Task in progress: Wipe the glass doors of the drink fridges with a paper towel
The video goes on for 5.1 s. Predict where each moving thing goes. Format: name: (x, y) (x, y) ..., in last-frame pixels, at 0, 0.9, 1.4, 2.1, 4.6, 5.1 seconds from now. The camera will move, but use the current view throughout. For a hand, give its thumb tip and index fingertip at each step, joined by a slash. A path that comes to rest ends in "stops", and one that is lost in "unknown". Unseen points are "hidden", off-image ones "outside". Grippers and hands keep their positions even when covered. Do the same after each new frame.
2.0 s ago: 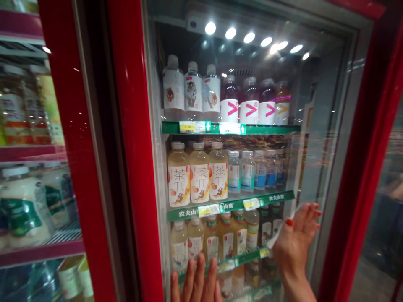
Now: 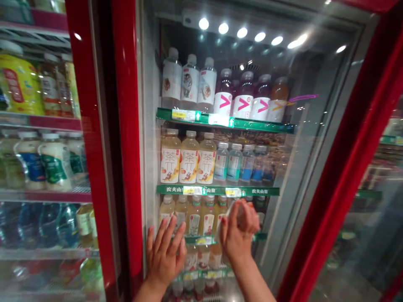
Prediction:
white paper towel: (237, 215) (246, 206) (240, 205) (203, 218) (167, 224) (164, 216)
left hand: (183, 241)/(185, 229) (184, 237)/(184, 226) (185, 238)/(184, 227) (222, 253)/(213, 226) (192, 232)/(181, 213) (187, 223)/(176, 204)
right hand: (234, 220)/(244, 207) (238, 213)/(263, 189) (231, 204)/(250, 185) (226, 228)/(240, 213) (270, 218)/(285, 203) (264, 227)/(277, 212)

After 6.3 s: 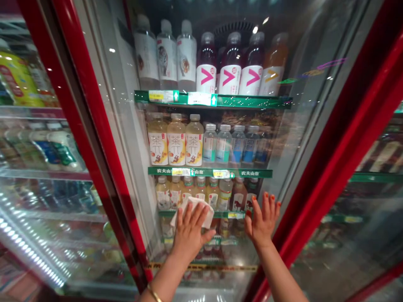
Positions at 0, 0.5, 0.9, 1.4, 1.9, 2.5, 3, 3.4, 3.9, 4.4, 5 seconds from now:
white paper towel: (193, 213) (199, 213) (206, 204) (203, 210) (205, 217) (227, 202) (220, 206) (226, 211) (219, 233) (221, 239) (266, 229)
left hand: (209, 225)/(205, 206) (212, 221)/(211, 206) (215, 215)/(218, 199) (212, 218)/(219, 206) (214, 223)/(222, 212) (229, 224)/(225, 205) (172, 204)/(162, 190) (173, 205)/(164, 192) (174, 205)/(166, 195) stops
right hand: (248, 211)/(253, 199) (248, 211)/(254, 200) (247, 211)/(254, 200) (248, 212)/(256, 200) (248, 212)/(254, 201) (233, 251)/(237, 221) (201, 223)/(212, 202) (205, 223)/(221, 206) (203, 246)/(209, 229) (206, 248)/(205, 233) (240, 230)/(260, 224)

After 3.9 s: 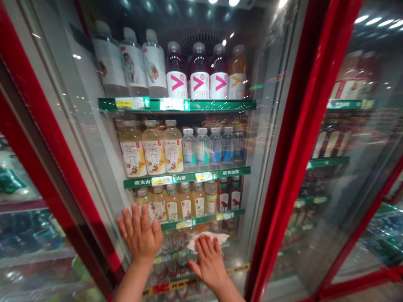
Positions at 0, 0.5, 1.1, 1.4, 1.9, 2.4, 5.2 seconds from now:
white paper towel: (208, 241) (211, 247) (251, 226) (208, 233) (220, 203) (232, 201) (227, 211)
left hand: (157, 219)/(146, 209) (156, 220)/(145, 209) (157, 220)/(146, 209) (156, 221)/(146, 210) (153, 221)/(143, 210) (152, 202)/(143, 188) unknown
right hand: (192, 258)/(197, 238) (196, 260)/(193, 244) (228, 233)/(245, 222) (194, 247)/(196, 229) (198, 220)/(207, 196) (206, 215)/(209, 192) (199, 214)/(208, 200)

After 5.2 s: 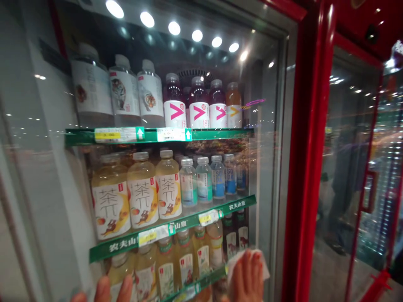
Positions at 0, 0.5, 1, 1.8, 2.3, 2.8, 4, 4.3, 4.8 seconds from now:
white paper towel: (247, 266) (267, 223) (266, 166) (215, 114) (139, 74) (262, 172) (250, 262) outside outside
right hand: (208, 279)/(221, 255) (231, 237)/(251, 209) (225, 184)/(254, 155) (173, 151)/(174, 111) (84, 115)/(60, 61) (226, 191)/(251, 162) (218, 281)/(233, 249) outside outside

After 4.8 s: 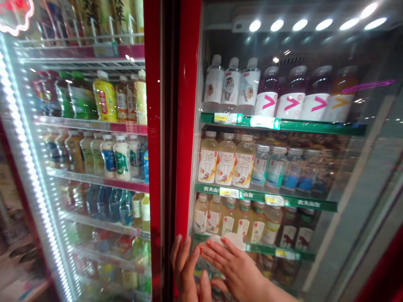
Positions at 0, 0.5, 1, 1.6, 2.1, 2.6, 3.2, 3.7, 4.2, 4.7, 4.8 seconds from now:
white paper towel: (225, 244) (265, 274) (308, 286) (364, 250) (349, 234) (349, 210) (299, 235) (283, 237) (279, 249) (286, 241) (328, 201)
left hand: (199, 268)/(195, 249) (223, 233)/(228, 221) (223, 235)/(226, 222) (223, 235)/(227, 224) stops
right hand: (210, 278)/(201, 252) (250, 281)/(248, 260) (278, 283)/(280, 264) (318, 247)/(355, 240) (303, 234)/(332, 222) (299, 213)/(331, 197) (269, 243)/(273, 221) (259, 250)/(255, 224) (257, 271)/(250, 242) (257, 252)/(251, 231) (282, 213)/(287, 191)

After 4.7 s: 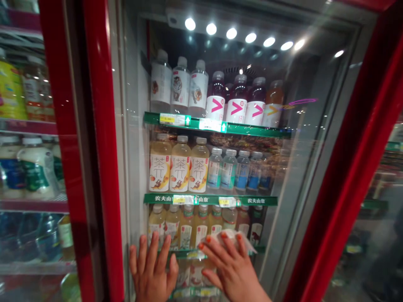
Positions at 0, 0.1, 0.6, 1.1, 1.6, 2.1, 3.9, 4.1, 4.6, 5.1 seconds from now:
white paper towel: (229, 243) (257, 200) (230, 142) (195, 126) (170, 206) (208, 234) (263, 228) (204, 153) (160, 95) (187, 114)
left hand: (171, 249)/(168, 238) (170, 249)/(168, 238) (168, 253)/(156, 248) (135, 296)/(121, 283) (179, 229)/(173, 198) (223, 249)/(227, 220) (255, 234)/(279, 223) (213, 174)/(226, 149) (182, 146)/(186, 107) (214, 163)/(213, 131)
right hand: (203, 261)/(196, 239) (224, 216)/(226, 193) (190, 173)/(189, 142) (156, 163)/(154, 129) (185, 243)/(178, 210) (269, 234)/(284, 222) (270, 251)/(283, 250) (265, 243)/(275, 234) (273, 244)/(279, 229) (276, 244)/(279, 228)

